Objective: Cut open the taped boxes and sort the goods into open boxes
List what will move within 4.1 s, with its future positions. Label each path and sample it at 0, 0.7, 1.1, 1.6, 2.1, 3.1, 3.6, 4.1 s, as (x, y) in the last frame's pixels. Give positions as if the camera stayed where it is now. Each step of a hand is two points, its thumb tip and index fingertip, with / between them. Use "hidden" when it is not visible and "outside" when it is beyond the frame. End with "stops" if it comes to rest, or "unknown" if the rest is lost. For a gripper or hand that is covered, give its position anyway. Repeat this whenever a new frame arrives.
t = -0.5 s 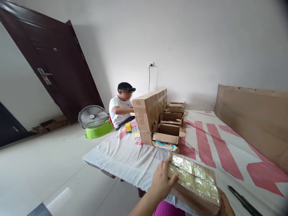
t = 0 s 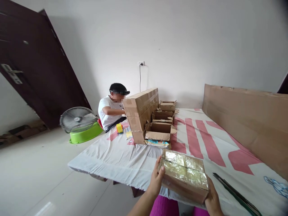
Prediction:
green utility knife: (237, 194) (237, 194) (237, 194) (237, 194) (237, 194) (228, 188) (215, 169) (188, 161)
left hand: (162, 166)/(161, 156) (163, 172)/(165, 162) (164, 172)/(166, 163) (163, 172)/(165, 163) (162, 173)/(165, 164) (163, 164)/(163, 159) (164, 166)/(167, 163) (165, 164)/(166, 165)
right hand: (203, 183)/(201, 174) (207, 180)/(200, 173) (207, 180)/(200, 172) (206, 180)/(200, 172) (204, 182)/(201, 174) (229, 191)/(227, 183) (214, 171)/(209, 158) (196, 162)/(181, 157)

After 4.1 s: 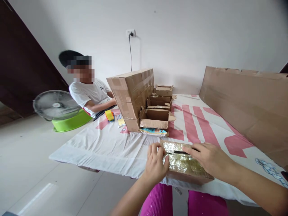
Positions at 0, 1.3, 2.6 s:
small taped cardboard box: (184, 161) (187, 163) (192, 167)
green utility knife: (191, 153) (209, 158) hidden
left hand: (164, 156)/(165, 157) (165, 156)/(167, 155) (169, 172)/(172, 174)
right hand: (200, 153)/(183, 148) (214, 160)/(196, 155) unknown

